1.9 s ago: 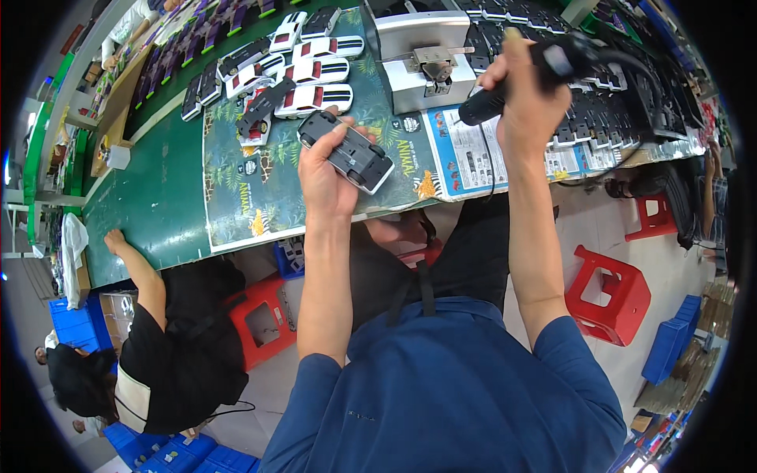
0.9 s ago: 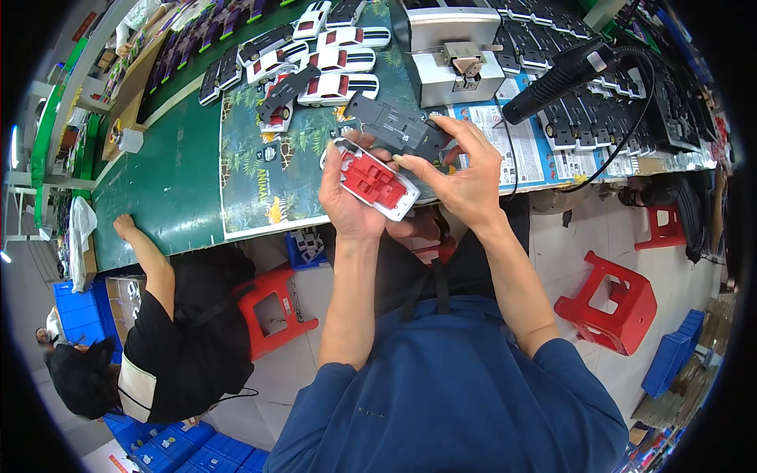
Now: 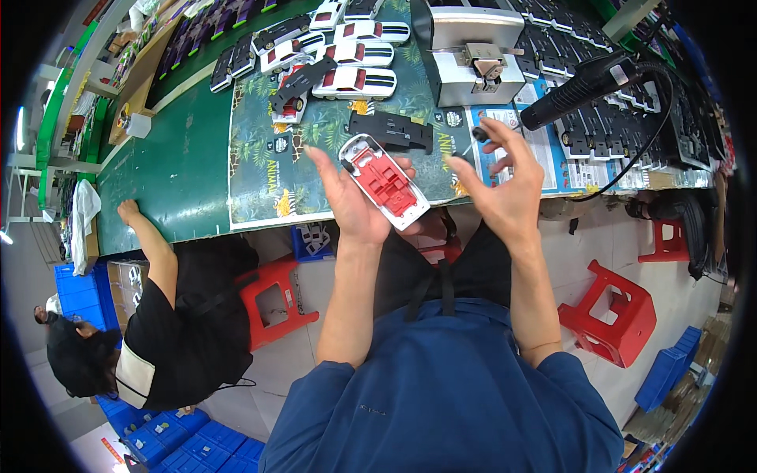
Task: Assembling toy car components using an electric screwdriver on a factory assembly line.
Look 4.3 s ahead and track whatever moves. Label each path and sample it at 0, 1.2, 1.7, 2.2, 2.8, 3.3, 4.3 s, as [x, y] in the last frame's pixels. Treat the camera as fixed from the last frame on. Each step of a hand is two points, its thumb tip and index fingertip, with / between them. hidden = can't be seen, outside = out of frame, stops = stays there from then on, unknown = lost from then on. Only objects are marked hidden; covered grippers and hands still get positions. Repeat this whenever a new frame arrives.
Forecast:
white car body with red interior: [384, 182] [382, 180] [383, 180] [382, 186] [380, 184] [382, 183] [370, 162]
metal axle with two black wheels: [471, 147] [372, 169] [373, 171] [375, 177] [372, 176] [373, 177] [355, 159]
metal axle with two yellow-hubbed wheels: [355, 155] [361, 165] [363, 169] [363, 176] [361, 175] [362, 176] [351, 157]
left hand: [305, 156]/[374, 146] [302, 191]/[344, 135] [309, 203]/[353, 146] [309, 211]/[350, 147] [306, 208]/[348, 147] [309, 209]/[350, 149] [302, 181]/[348, 134]
right hand: [448, 166]/[479, 126] [363, 195]/[387, 147] [362, 196]/[386, 151] [361, 200]/[386, 159] [360, 199]/[382, 157] [360, 198]/[381, 158] [350, 182]/[365, 142]

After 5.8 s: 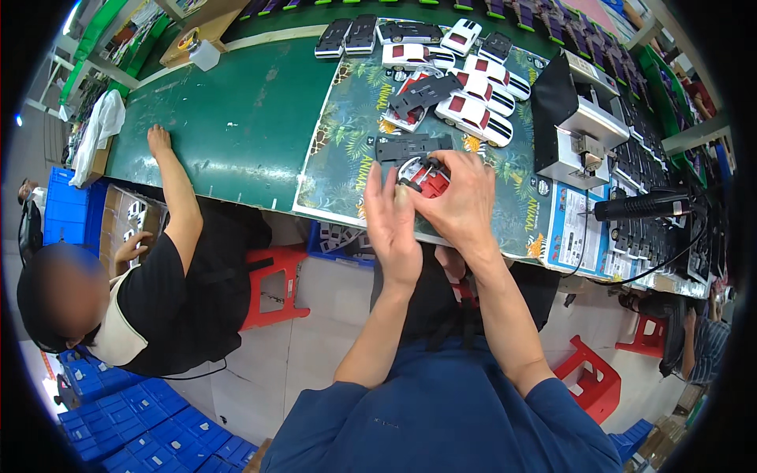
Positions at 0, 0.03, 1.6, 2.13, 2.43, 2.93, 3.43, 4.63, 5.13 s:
metal axle with two black wheels: [421, 174] [421, 175] [363, 200] [376, 203] [319, 104] [327, 109] [338, 103] hidden hidden
black chassis plate: [423, 95] [423, 95] [423, 95] [423, 95] [423, 95] [423, 95] [423, 95] [357, 87] [346, 97]
left hand: [400, 197]/[374, 167] [397, 200]/[373, 169] [345, 210]/[362, 197] [369, 196]/[366, 183] [325, 111]/[316, 107] [337, 112]/[318, 94] [342, 112]/[332, 117] [384, 106]/[358, 93] [419, 123]/[391, 105]
right hand: [408, 190]/[434, 161] [407, 191]/[434, 162] [368, 228]/[358, 175] [392, 243]/[397, 164] [520, 222]/[543, 188] [604, 246]/[609, 238] [603, 246]/[606, 239] [538, 224]/[538, 222] [537, 229]/[538, 226]

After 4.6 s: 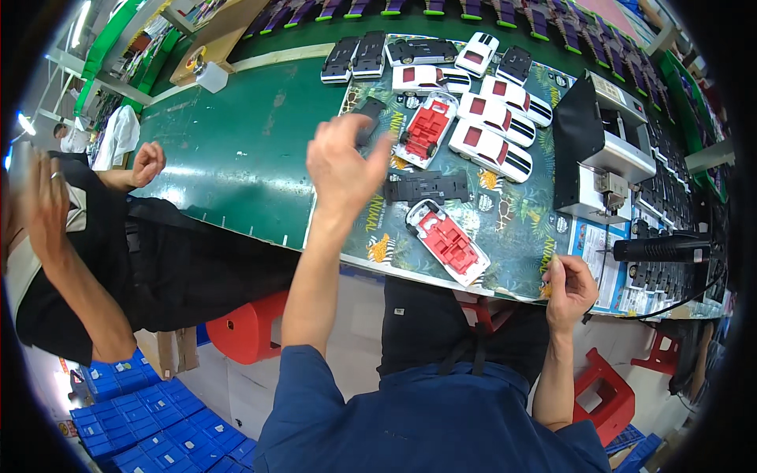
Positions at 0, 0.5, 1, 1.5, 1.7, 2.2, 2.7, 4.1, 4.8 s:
metal axle with two yellow-hubbed wheels: [422, 218] [422, 218] [422, 218] [422, 218] [422, 218] [445, 275] [454, 302] [388, 288] [367, 285]
metal axle with two black wheels: [416, 145] [417, 147] [439, 224] [470, 252] [484, 251] [465, 278] [478, 307] [422, 327] [332, 310]
left hand: [394, 140]/[366, 126] [432, 157]/[401, 139] [435, 256]/[419, 199] [427, 274]/[434, 196] [407, 254]/[428, 202] [444, 315]/[454, 250] [453, 343]/[460, 275] [398, 318]/[385, 265] [390, 287]/[364, 249]
right hand: [554, 263]/[554, 261] [553, 268]/[554, 264] [534, 273]/[545, 256] [463, 274]/[476, 225] [473, 272]/[487, 224] [462, 301]/[467, 250] [474, 323]/[483, 278] [436, 340]/[429, 297] [363, 323]/[331, 270]

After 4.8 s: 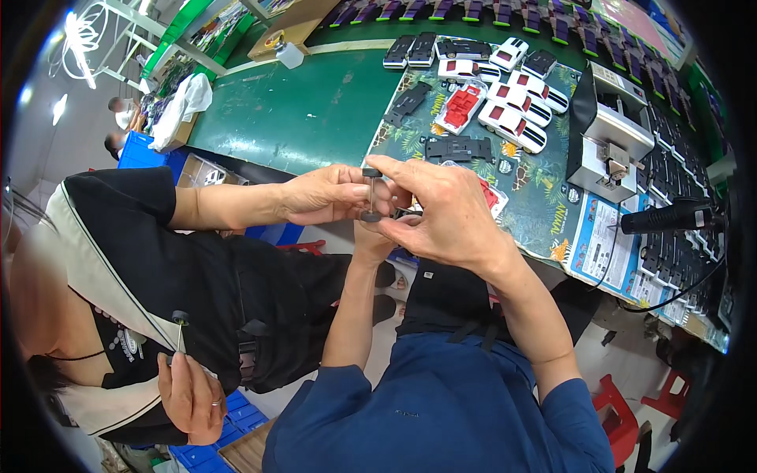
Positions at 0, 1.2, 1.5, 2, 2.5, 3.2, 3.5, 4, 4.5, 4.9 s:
black electric screwdriver: [666, 219] [666, 219] [666, 219] [687, 312] [689, 336] [680, 169] [673, 156] [659, 159] stops
white toy car with black underside: hidden hidden hidden [650, 243] [648, 251] [554, 226] stops
left hand: [420, 216]/[404, 184] [444, 185]/[449, 143] [506, 172]/[514, 153] [649, 238]/[639, 205] [649, 259]/[643, 238] [561, 208]/[564, 207] [557, 203]/[568, 206] [563, 206]/[571, 204] [562, 204]/[566, 208] [567, 222]/[567, 205]
right hand: [393, 216]/[377, 160] [569, 255]/[588, 229] [673, 225]/[696, 221] [691, 286]/[692, 286] [702, 323]/[702, 316] [655, 121]/[657, 138] [652, 107]/[652, 127] [641, 116]/[642, 123] [645, 114]/[644, 131] [647, 114]/[646, 134]

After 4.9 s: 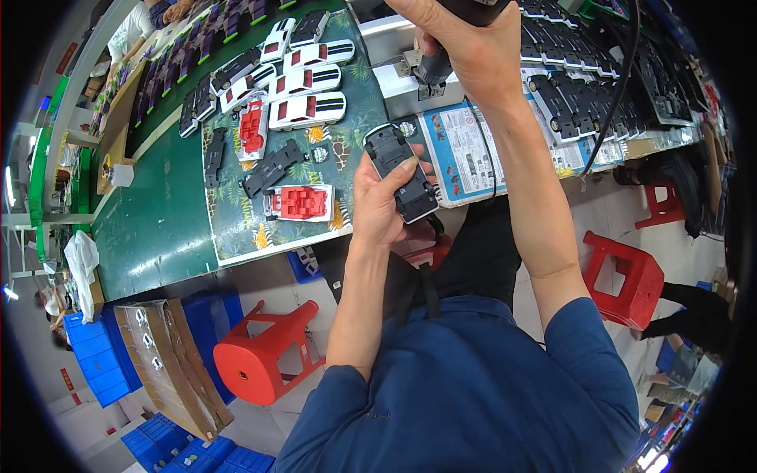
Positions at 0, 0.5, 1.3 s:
black electric screwdriver: [457, 28] [455, 28] [508, 80]
left hand: [410, 162]/[402, 144] [412, 169]/[395, 127] [411, 157]/[412, 143]
right hand: outside/[407, 12] outside/[411, 12] [475, 55]/[462, 60]

